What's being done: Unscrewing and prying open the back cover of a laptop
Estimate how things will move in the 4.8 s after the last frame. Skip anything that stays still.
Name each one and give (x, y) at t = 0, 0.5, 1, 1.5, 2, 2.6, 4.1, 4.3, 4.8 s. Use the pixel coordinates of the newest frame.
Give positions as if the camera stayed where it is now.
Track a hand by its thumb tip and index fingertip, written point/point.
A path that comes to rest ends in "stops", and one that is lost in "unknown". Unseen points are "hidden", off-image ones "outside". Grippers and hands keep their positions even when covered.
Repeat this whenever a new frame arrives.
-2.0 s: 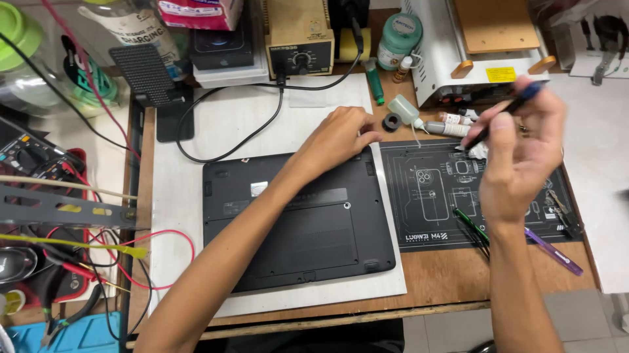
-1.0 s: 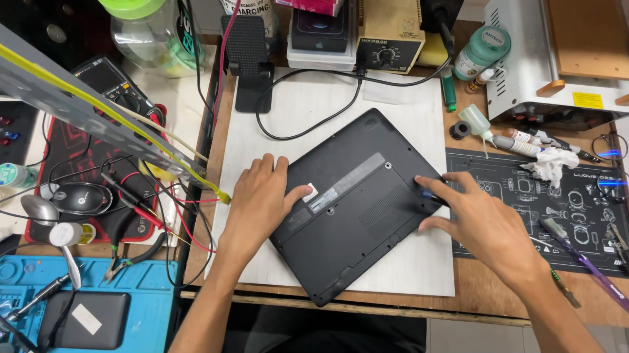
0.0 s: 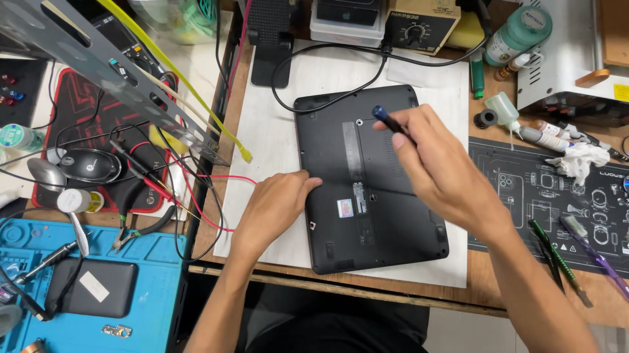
blue-capped precision screwdriver: (401, 131) (321, 115) (293, 110) (291, 110) (301, 99) (297, 102) (411, 136) (466, 134) (515, 149)
left hand: (317, 180)/(292, 200) (269, 107)/(292, 109) (288, 123)/(307, 116) (309, 130)/(279, 124) (302, 117)/(307, 73) (317, 134)/(294, 120) (384, 130)/(391, 134) (433, 137)/(437, 138) (483, 150)/(490, 149)
right hand: (397, 137)/(378, 128) (331, 117)/(351, 92) (285, 123)/(300, 89) (273, 119)/(293, 94) (301, 84)/(306, 72) (291, 105)/(302, 81) (397, 140)/(397, 129) (451, 142)/(454, 134) (502, 156)/(506, 153)

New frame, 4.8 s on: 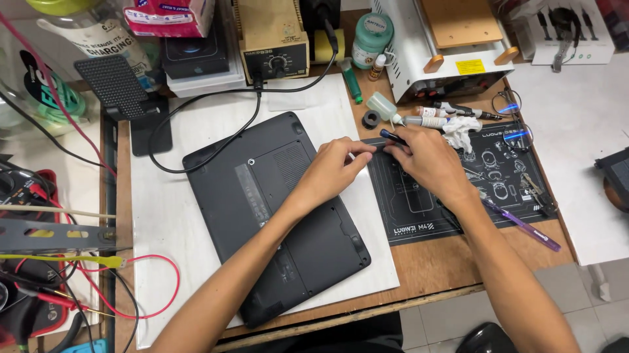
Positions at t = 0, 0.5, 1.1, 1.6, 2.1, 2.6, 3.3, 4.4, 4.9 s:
black laptop: (276, 216) (277, 216) (296, 235) stops
blue-capped precision screwdriver: (400, 141) (380, 127) (328, 153) (215, 127) (226, 122) (205, 116) (207, 124) (332, 109) (369, 140)
left hand: (367, 154)/(375, 150) (251, 142)/(261, 135) (231, 168)/(236, 164) (214, 138)/(233, 130) (215, 142)/(235, 133) (230, 130)/(200, 135) (238, 145)/(212, 137) (290, 144)/(290, 148) (334, 137)/(341, 141)
right hand: (392, 150)/(394, 146) (367, 130)/(365, 126) (306, 174)/(321, 145) (226, 122)/(232, 95) (221, 127)/(225, 95) (180, 129)/(190, 95) (187, 121)/(195, 98) (306, 107)/(303, 88) (351, 142)/(353, 135)

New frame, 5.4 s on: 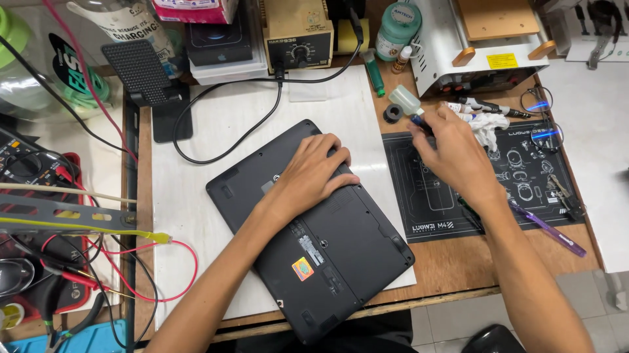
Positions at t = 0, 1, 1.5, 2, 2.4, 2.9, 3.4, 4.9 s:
black laptop: (310, 228) (293, 227) (290, 231) (276, 241) (262, 244) stops
blue-capped precision screwdriver: (428, 129) (379, 203) (365, 170) (360, 174) (385, 115) (361, 123) (347, 129) (337, 127)
left hand: (358, 179)/(344, 167) (259, 160)/(221, 136) (237, 173)/(209, 165) (238, 185)/(207, 183) (324, 181)/(320, 168) (337, 141)/(343, 145) (342, 136)/(364, 134) (339, 142)/(349, 97)
right hand: (415, 130)/(416, 130) (351, 213)/(377, 182) (329, 200)/(361, 157) (337, 198)/(344, 162) (382, 125)/(365, 101) (356, 127)/(382, 100) (345, 128)/(368, 106) (346, 118)/(350, 103)

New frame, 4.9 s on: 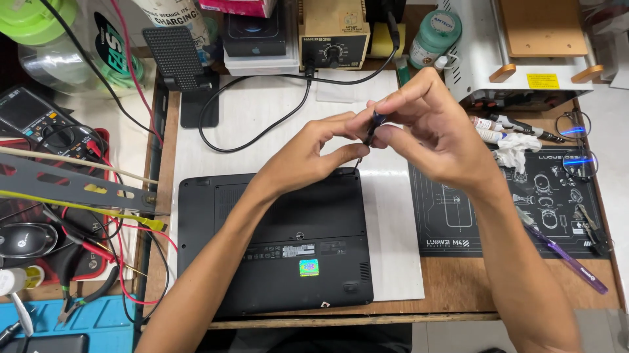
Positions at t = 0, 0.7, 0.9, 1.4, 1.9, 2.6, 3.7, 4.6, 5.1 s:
blue-capped precision screwdriver: (370, 135) (385, 138) (400, 138) (546, 113) (476, 133) (390, 152) (304, 151) (295, 149) (291, 147)
left hand: (369, 151)/(385, 106) (347, 176)/(352, 170) (358, 174)/(357, 174) (429, 156)/(448, 143) (378, 137)/(392, 140) (360, 162)/(376, 161) (291, 158)/(305, 163) (305, 161)/(288, 156) (295, 158)/(317, 130)
right hand: (381, 128)/(389, 114) (391, 137)/(417, 109) (408, 136)/(437, 107) (556, 107)/outside (484, 129)/(550, 111) (384, 156)/(425, 133) (303, 156)/(320, 127) (281, 166)/(305, 132) (295, 135)/(296, 122)

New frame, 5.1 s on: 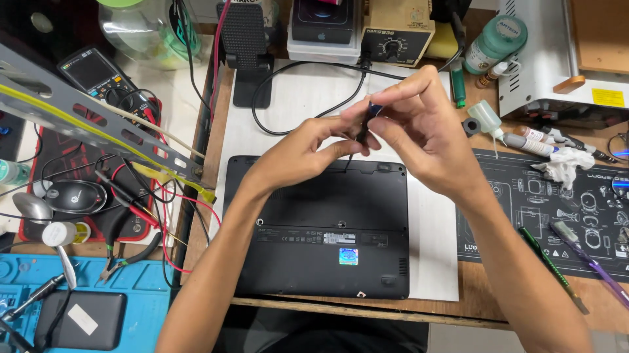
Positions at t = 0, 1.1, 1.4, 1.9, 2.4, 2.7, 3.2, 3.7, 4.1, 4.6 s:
black laptop: (316, 227) (316, 227) (316, 227) (319, 232) (314, 230) (315, 228) (330, 215) (321, 203) (332, 183) (322, 174)
blue-capped precision screwdriver: (363, 132) (575, 117) outside (429, 265) (404, 295) (410, 291) (433, 268) (439, 279) (431, 282) (411, 258)
left hand: (361, 145)/(383, 120) (436, 166)/(429, 168) (472, 158)/(491, 148) (330, 158)/(325, 151) (341, 157)/(324, 164) (353, 160)/(323, 172) (334, 137)/(305, 157) (364, 136)/(330, 149) (391, 132)/(355, 137) (387, 132)/(372, 126)
right hand: (375, 120)/(381, 106) (584, 110)/outside outside (371, 302)/(378, 238) (354, 301)/(350, 272) (358, 300)/(354, 270) (395, 264)/(395, 232) (377, 285)/(395, 234) (367, 275)/(393, 229) (377, 261)/(385, 226)

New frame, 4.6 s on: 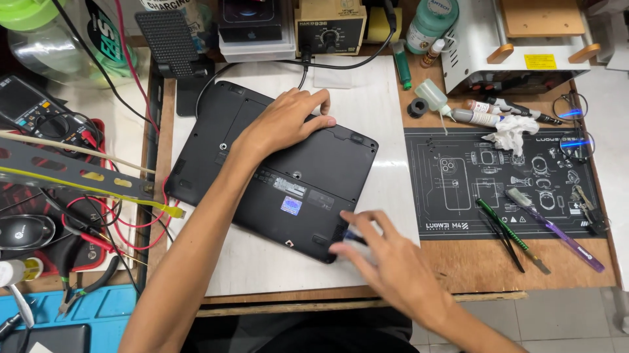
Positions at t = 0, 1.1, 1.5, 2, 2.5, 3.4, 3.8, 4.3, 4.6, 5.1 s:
blue-capped precision screwdriver: (369, 243) (392, 178) (385, 178) (381, 166) (383, 169) (387, 173) (461, 133) (562, 107) (566, 109) (428, 148)
left hand: (333, 121)/(320, 117) (378, 184)/(401, 181) (376, 192)/(399, 174) (389, 183)/(404, 154) (394, 201)/(379, 182) (345, 207)/(345, 191) (384, 178)/(375, 180) (431, 142)/(429, 149) (429, 145)/(432, 153) (269, 95)/(258, 88)
right hand: (334, 251)/(342, 215) (374, 189)/(420, 174) (390, 194)/(415, 177) (390, 180)/(403, 155) (387, 175)/(413, 157) (393, 182)/(418, 152) (473, 134)/(534, 105) (572, 103)/outside (577, 106)/outside (433, 153)/(420, 122)

